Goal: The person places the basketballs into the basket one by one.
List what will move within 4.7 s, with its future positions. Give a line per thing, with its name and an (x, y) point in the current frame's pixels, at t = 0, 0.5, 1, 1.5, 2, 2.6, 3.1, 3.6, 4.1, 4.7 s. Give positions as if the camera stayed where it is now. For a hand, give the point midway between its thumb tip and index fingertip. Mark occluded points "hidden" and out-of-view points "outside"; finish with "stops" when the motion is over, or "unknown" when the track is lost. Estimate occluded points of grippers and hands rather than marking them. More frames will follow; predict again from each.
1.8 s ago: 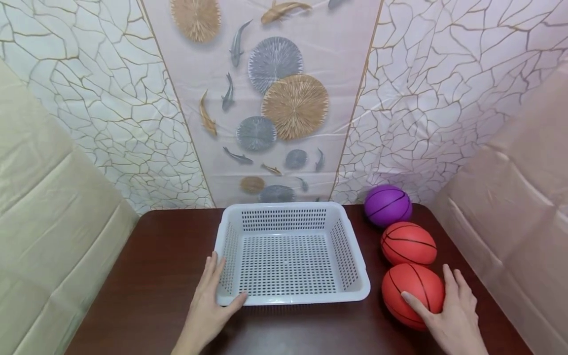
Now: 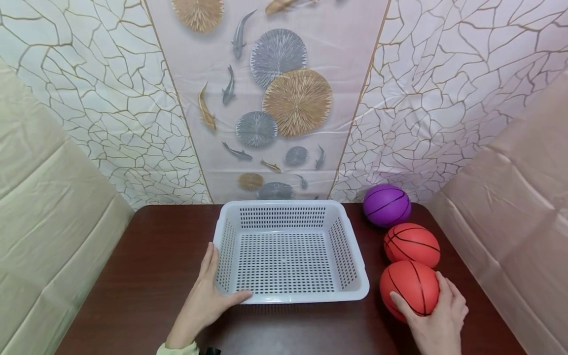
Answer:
red basketball: (410, 290) (413, 280) (404, 268) (383, 261) (368, 258) (357, 260) (348, 257) (337, 259) (320, 261) (312, 248)
right hand: (420, 282) (427, 276) (418, 267) (396, 261) (380, 259) (364, 262) (353, 262) (337, 265) (335, 266) (346, 266)

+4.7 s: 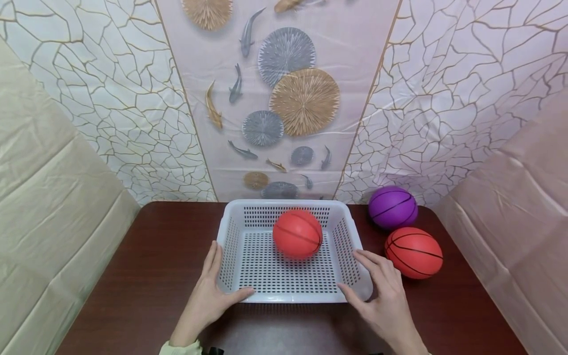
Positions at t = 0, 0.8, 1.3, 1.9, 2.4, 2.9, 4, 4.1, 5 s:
right hand: (351, 268) (420, 250) (427, 245) (428, 246) (427, 246) (420, 241) stops

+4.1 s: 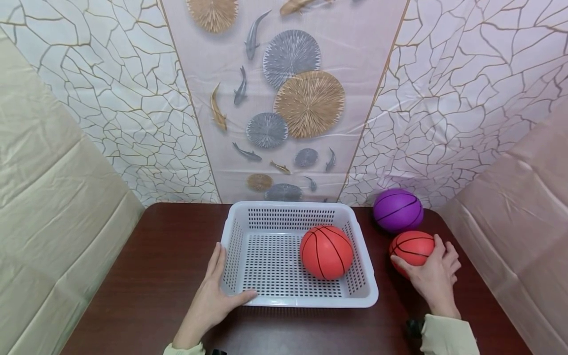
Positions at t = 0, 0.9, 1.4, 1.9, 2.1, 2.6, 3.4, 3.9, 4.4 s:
red basketball: (414, 253) (416, 255) (421, 252) (423, 245) (421, 242) (414, 238) (389, 238) (372, 240) (352, 246)
right hand: (420, 245) (424, 246) (428, 244) (432, 238) (431, 236) (424, 232) (398, 234) (380, 237) (359, 243)

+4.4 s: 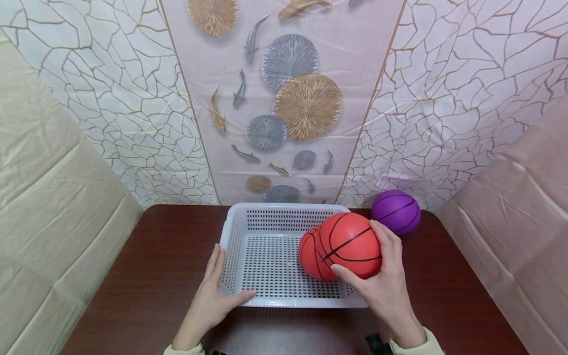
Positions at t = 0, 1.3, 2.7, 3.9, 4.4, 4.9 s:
red basketball: (350, 246) (300, 264) (269, 250) stops
right hand: (357, 243) (304, 263) (350, 242) (421, 208) (418, 205) (414, 205)

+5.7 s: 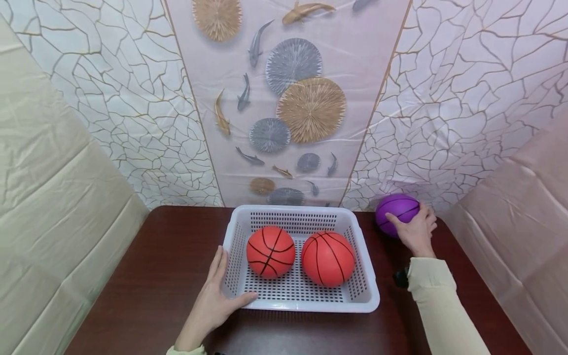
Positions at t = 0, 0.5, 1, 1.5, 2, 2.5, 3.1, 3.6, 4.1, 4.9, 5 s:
purple basketball: (399, 215) (399, 215) (399, 215) (399, 216) (403, 217) (404, 214) (395, 207) (384, 205) (370, 203) (350, 209) (347, 210)
right hand: (409, 207) (410, 207) (409, 208) (409, 210) (414, 211) (416, 211) (408, 204) (398, 201) (383, 199) (363, 203) (361, 204)

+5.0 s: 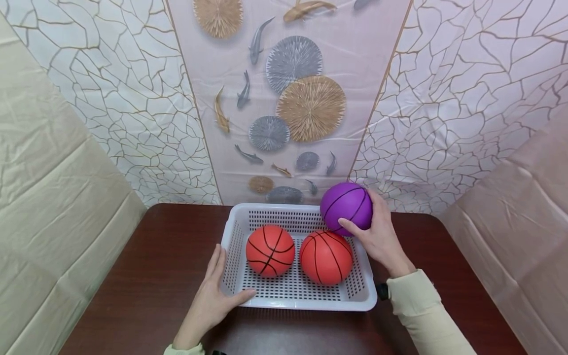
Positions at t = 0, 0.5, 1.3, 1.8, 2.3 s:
purple basketball: (346, 209) (341, 206) (336, 208) (332, 208) (326, 206)
right hand: (359, 203) (358, 204) (357, 208) (354, 212) (346, 216)

